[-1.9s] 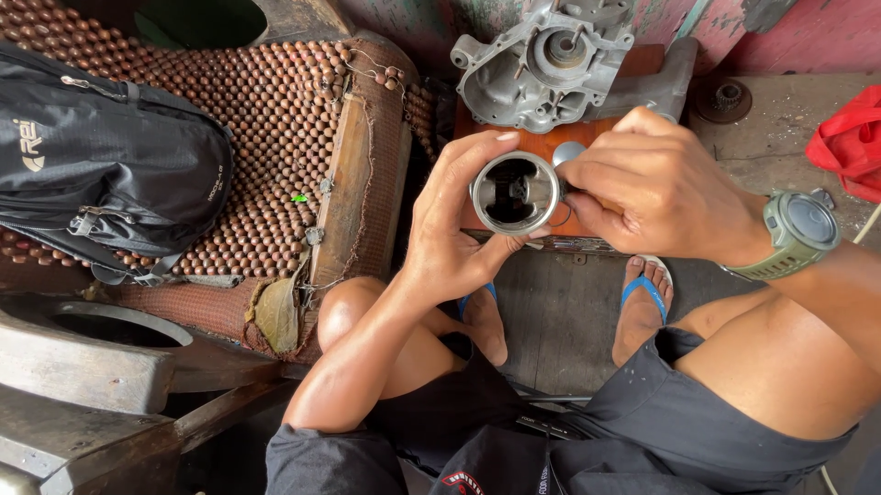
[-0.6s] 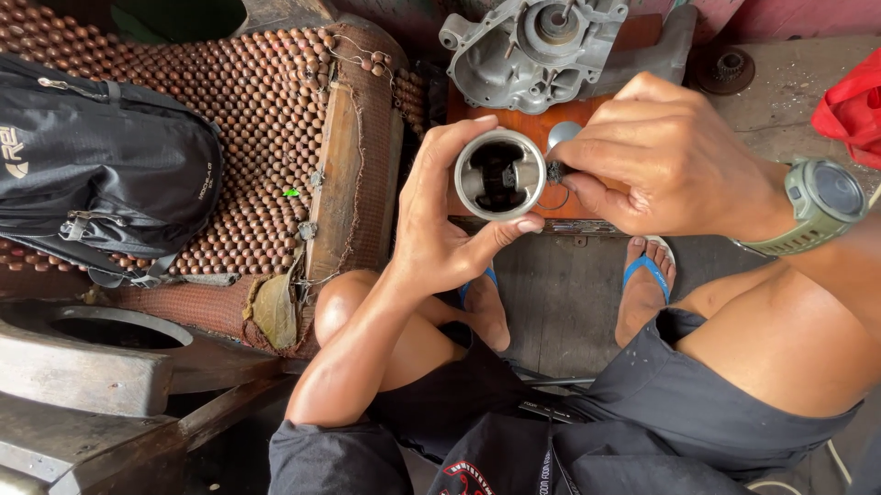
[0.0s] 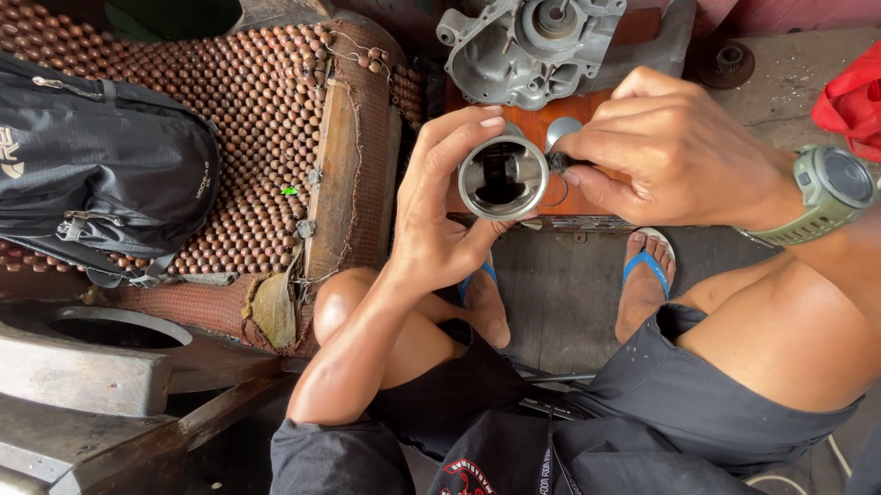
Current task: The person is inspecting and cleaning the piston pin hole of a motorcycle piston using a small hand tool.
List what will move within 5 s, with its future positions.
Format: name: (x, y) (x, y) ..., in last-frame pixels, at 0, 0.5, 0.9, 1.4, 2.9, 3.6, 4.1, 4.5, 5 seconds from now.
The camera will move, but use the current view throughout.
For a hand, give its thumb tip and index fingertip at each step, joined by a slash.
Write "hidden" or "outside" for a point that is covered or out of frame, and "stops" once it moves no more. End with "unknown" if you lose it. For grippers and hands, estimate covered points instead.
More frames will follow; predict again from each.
silver motorcycle piston: (504, 176) (506, 175) (502, 169) (488, 157) (449, 130) (469, 137) (472, 137) (474, 147) (474, 152)
small blue-handled brush: (559, 161) (561, 159) (561, 156) (562, 154) (537, 174) (526, 172) (535, 165) (535, 169) (533, 173)
left hand: (525, 202)/(496, 125) (502, 183)/(501, 128) (523, 198)/(494, 121) (517, 202)/(477, 107) (425, 135)/(435, 111) (439, 133)/(477, 123) (469, 156)/(456, 133) (472, 150)/(479, 134) (473, 153)/(472, 133)
right hand: (565, 160)/(569, 152) (570, 171)/(568, 159) (572, 171)/(575, 156) (581, 158)/(572, 139) (573, 159)/(554, 159) (552, 177)/(543, 169) (563, 160)/(551, 156) (551, 173)/(557, 146) (537, 180)/(563, 169)

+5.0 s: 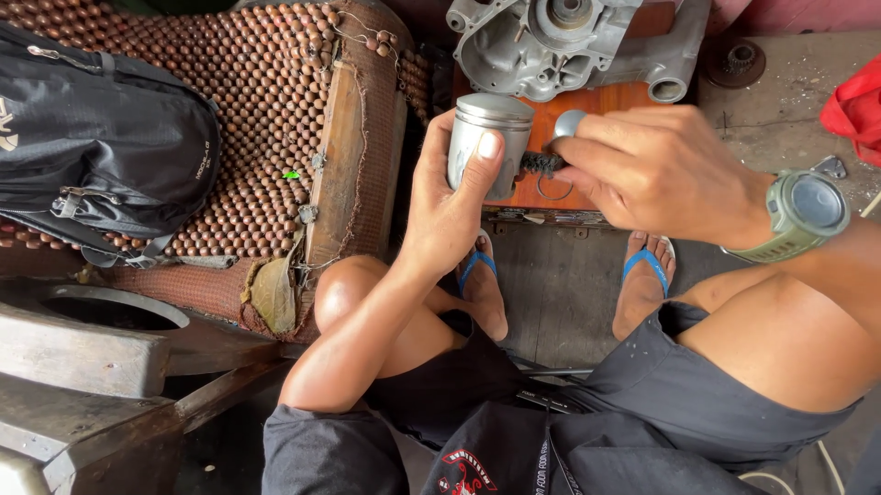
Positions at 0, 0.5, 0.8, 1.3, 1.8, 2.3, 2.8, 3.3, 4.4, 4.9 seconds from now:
silver motorcycle piston: (490, 140) (492, 141) (493, 139) (492, 141) (482, 135) (481, 151) (491, 159) (474, 151) (485, 153) (482, 149)
small blue-handled brush: (548, 164) (548, 163) (550, 166) (549, 166) (553, 162) (553, 140) (567, 140) (555, 143) (564, 132) (557, 157)
left hand: (490, 141)/(487, 121) (494, 144)/(489, 119) (497, 147)/(486, 112) (497, 148)/(485, 112) (472, 131)/(457, 77) (453, 107)/(481, 125) (470, 119)/(490, 125) (441, 105)/(499, 143) (459, 108)/(484, 139) (456, 113)/(491, 121)
right hand: (552, 171)/(579, 161) (549, 171)/(577, 156) (550, 187)/(600, 206) (552, 182)/(601, 193) (566, 193)/(554, 141) (599, 114)/(577, 125) (645, 131)/(583, 127) (579, 144)/(580, 130) (590, 120)/(602, 117) (580, 160)/(617, 200)

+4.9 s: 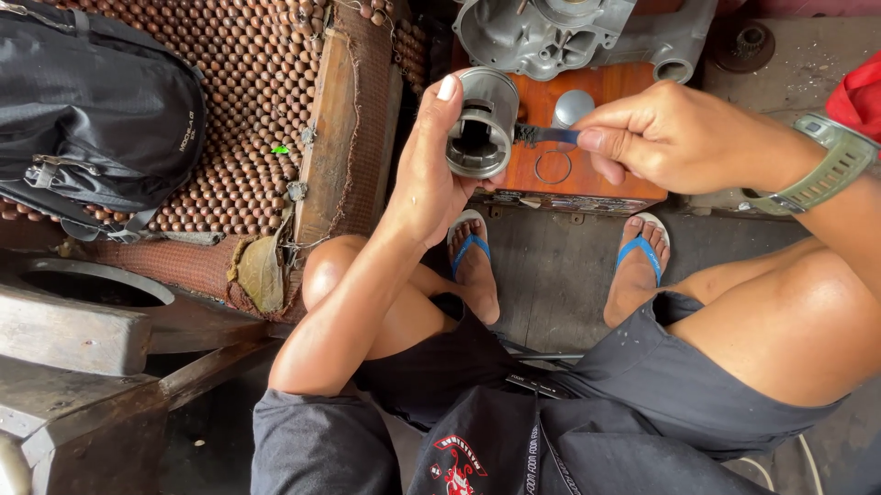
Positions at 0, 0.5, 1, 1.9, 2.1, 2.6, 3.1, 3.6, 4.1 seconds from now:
silver motorcycle piston: (480, 124) (466, 117) (465, 117) (479, 132) (480, 130) (459, 123) (469, 122) (472, 130) (482, 134)
small blue-handled brush: (559, 136) (554, 118) (545, 139) (566, 125) (562, 135) (548, 117) (556, 145) (545, 129) (555, 140)
left hand: (454, 83)/(491, 95) (420, 65)/(481, 113) (431, 71)/(463, 88) (456, 81)/(485, 111) (455, 82)/(489, 109) (417, 72)/(481, 116) (452, 95)/(462, 75) (440, 78)/(473, 102) (457, 90)/(487, 98)
right hand: (583, 140)/(619, 184) (575, 110)/(590, 109) (584, 150)/(579, 143) (600, 127)/(593, 117) (590, 143)/(599, 174) (576, 112)/(570, 102) (591, 159)/(595, 190) (568, 120)/(594, 113) (577, 146)/(599, 183)

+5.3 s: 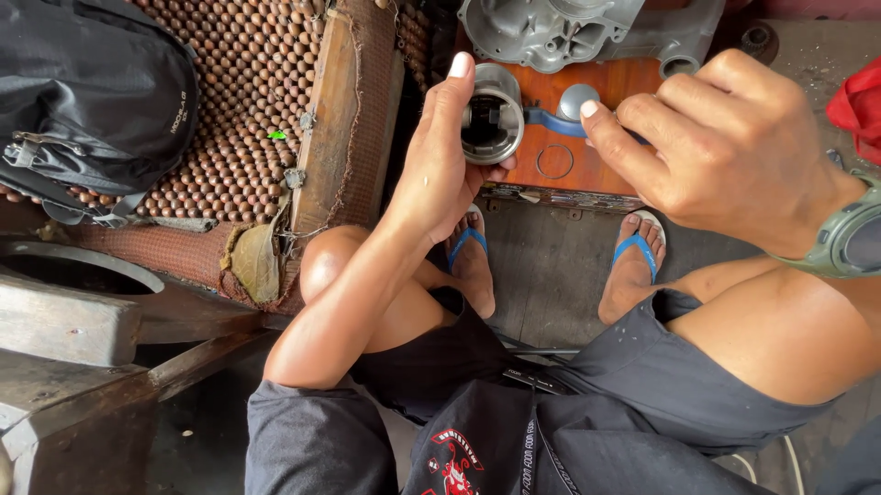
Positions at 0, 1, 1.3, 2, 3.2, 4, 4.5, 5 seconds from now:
silver motorcycle piston: (491, 117) (493, 114) (487, 106) (499, 107) (504, 115) (507, 118) (509, 123) (510, 125)
small blue-handled brush: (564, 128) (564, 112) (557, 126) (585, 131) (568, 125) (565, 134) (570, 128) (565, 153)
left hand: (463, 63)/(494, 93) (459, 61)/(515, 108) (457, 60)/(492, 84) (498, 105)/(488, 46) (469, 69)/(532, 49) (475, 75)/(539, 55) (476, 77)/(544, 63) (482, 78)/(544, 61)
right hand: (594, 103)/(615, 123) (578, 113)/(598, 101) (580, 136)/(596, 136) (620, 141)/(639, 178) (599, 132)/(610, 131) (588, 142)/(610, 149) (596, 133)/(607, 137) (588, 160)/(602, 160)

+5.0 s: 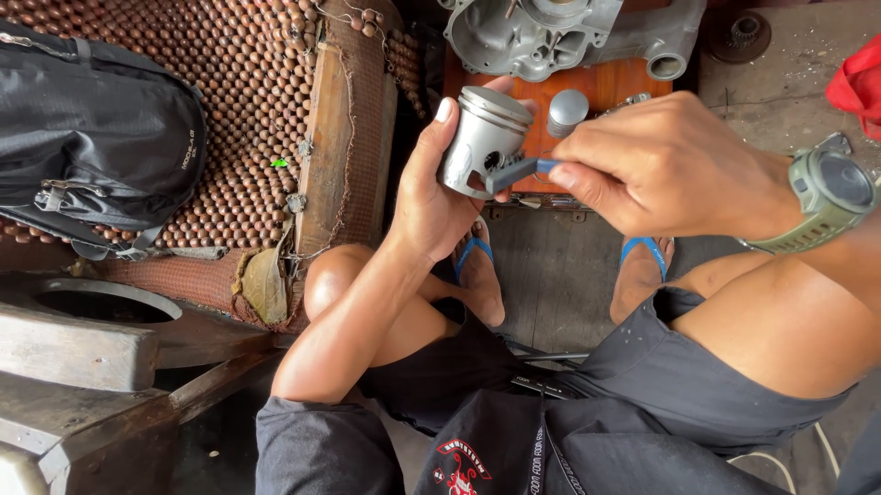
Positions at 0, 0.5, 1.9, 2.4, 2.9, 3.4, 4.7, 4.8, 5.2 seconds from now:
silver motorcycle piston: (485, 142) (484, 143) (482, 144) (486, 133) (471, 132) (462, 120) (506, 134) (507, 135) (519, 144)
small blue-handled brush: (540, 165) (556, 132) (552, 133) (556, 123) (588, 90) (549, 161) (655, 81) (681, 67) (688, 100)
left hand: (450, 102)/(513, 79) (453, 107)/(506, 75) (444, 107)/(501, 85) (456, 126)/(482, 103) (460, 122)/(446, 111) (429, 105)/(440, 91) (530, 179)/(493, 79) (535, 182)/(504, 91) (545, 193)/(512, 100)
right hand: (561, 170)/(576, 169) (580, 136)/(578, 124) (576, 132)/(571, 125) (580, 120)/(560, 111) (604, 92)/(609, 65) (577, 174)/(531, 156) (634, 97)/(662, 50) (658, 84)/(705, 39) (660, 108)/(669, 79)

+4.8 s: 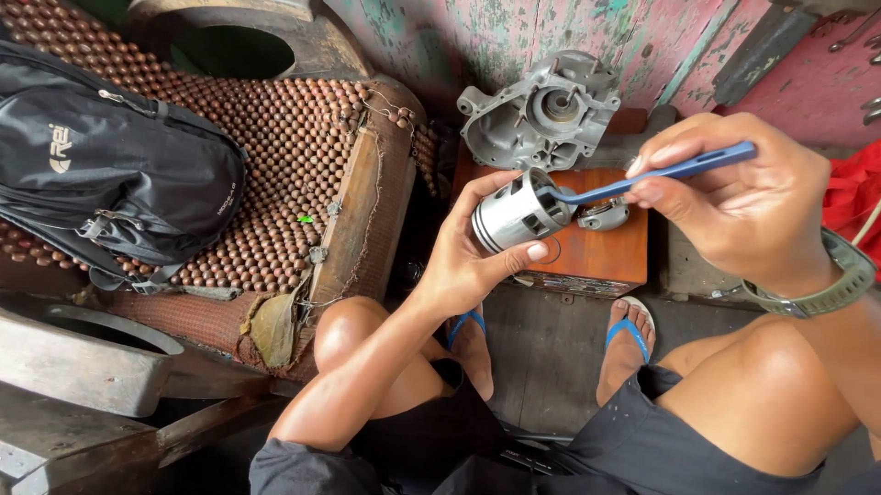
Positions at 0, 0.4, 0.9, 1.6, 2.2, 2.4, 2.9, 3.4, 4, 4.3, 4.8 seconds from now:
silver motorcycle piston: (520, 213) (529, 221) (541, 227) (542, 228) (538, 230) (537, 230) (534, 226) (535, 226) (530, 224) (529, 224) (522, 220)
small blue-handled brush: (651, 177) (657, 200) (629, 220) (629, 226) (645, 225) (656, 222) (652, 217) (630, 228) (643, 215) (645, 206) (625, 208)
left hand: (541, 251)/(519, 181) (549, 261)/(525, 188) (561, 268)/(542, 191) (564, 269)/(544, 196) (563, 269)/(542, 192) (562, 267)/(542, 190) (559, 263)/(533, 186) (559, 265)/(537, 187) (555, 262)/(524, 181) (554, 259)/(523, 194) (548, 252)/(524, 180)
right hand: (636, 187)/(666, 161) (638, 203)/(643, 184) (612, 222)/(619, 207) (612, 229)/(611, 215) (630, 224)/(635, 208) (639, 217)/(646, 200) (638, 211)/(642, 200) (607, 229)/(615, 215) (632, 210)/(633, 198) (644, 197)/(644, 180) (604, 198)/(600, 191)

